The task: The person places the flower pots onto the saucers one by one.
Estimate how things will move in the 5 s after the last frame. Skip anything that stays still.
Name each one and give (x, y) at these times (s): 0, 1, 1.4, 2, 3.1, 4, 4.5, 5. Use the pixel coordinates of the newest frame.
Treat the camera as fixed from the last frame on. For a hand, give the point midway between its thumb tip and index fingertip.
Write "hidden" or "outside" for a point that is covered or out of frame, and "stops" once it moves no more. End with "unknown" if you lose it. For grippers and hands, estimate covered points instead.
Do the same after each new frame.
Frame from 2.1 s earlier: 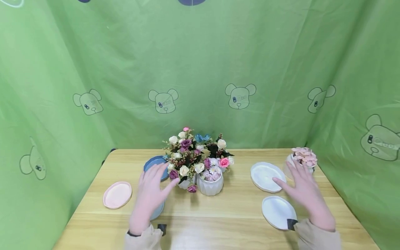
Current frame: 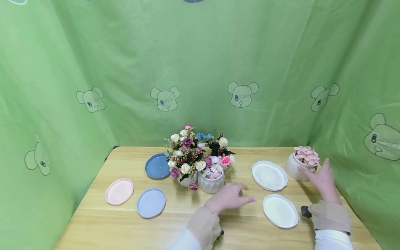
white pot with pale pink flowers: (302, 163) (302, 163) (302, 162) (301, 163) (306, 159) (291, 155) (279, 160) (272, 166)
left hand: (261, 192) (261, 181) (262, 177) stops
right hand: (323, 161) (313, 159) (315, 158) (316, 158) (319, 154) (303, 150) (292, 154) (283, 160)

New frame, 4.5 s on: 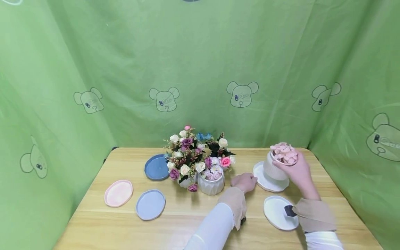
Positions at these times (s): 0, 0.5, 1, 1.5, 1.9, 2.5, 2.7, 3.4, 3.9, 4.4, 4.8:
white pot with pale pink flowers: (280, 161) (272, 167) stops
left hand: (265, 177) (265, 177) (265, 177) (265, 177) (265, 178) (265, 179) (265, 180) (263, 179) (260, 176) (257, 174) (257, 172)
right hand: (293, 155) (283, 160) (283, 160) (284, 161) (284, 162) (286, 163) (287, 163) (297, 164) (304, 166) (307, 170) (308, 175)

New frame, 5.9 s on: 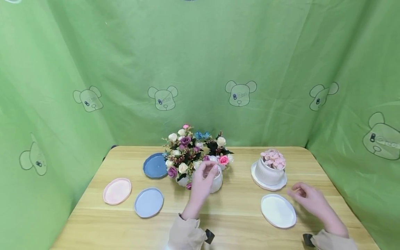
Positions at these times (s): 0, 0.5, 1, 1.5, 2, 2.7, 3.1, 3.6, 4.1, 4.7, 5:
left hand: (227, 165) (221, 167) (205, 162) (178, 159) (168, 163) (184, 172) (191, 172) stops
right hand: (298, 189) (296, 193) (294, 194) (293, 195) (293, 196) (295, 198) stops

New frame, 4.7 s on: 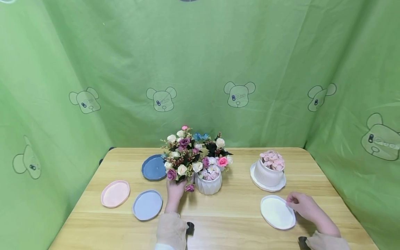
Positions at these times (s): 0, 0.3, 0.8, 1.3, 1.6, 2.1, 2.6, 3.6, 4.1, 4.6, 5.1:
white pot with purple and cream roses: (184, 172) (184, 172) (184, 173) (183, 175) (182, 176) (182, 175) (182, 172) (193, 169) (207, 171) (223, 175) (241, 181)
left hand: (192, 173) (192, 173) (190, 174) (188, 176) (188, 175) (187, 175) (186, 171) (191, 167) (202, 169) (213, 170) (226, 175)

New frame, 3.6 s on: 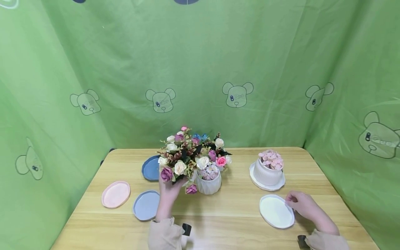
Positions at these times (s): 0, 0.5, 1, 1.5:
white pot with purple and cream roses: (184, 166) (196, 166) (210, 170) (225, 175)
left hand: (190, 167) (201, 168) (212, 170) (225, 174)

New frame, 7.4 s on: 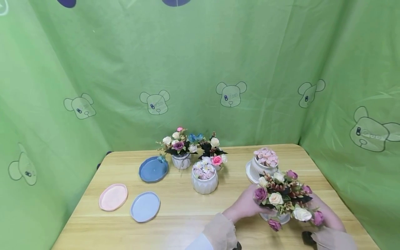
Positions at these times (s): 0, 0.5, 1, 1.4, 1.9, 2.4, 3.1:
left hand: (284, 197) (270, 196) (260, 188) (255, 184) (245, 176) (232, 174) (207, 170)

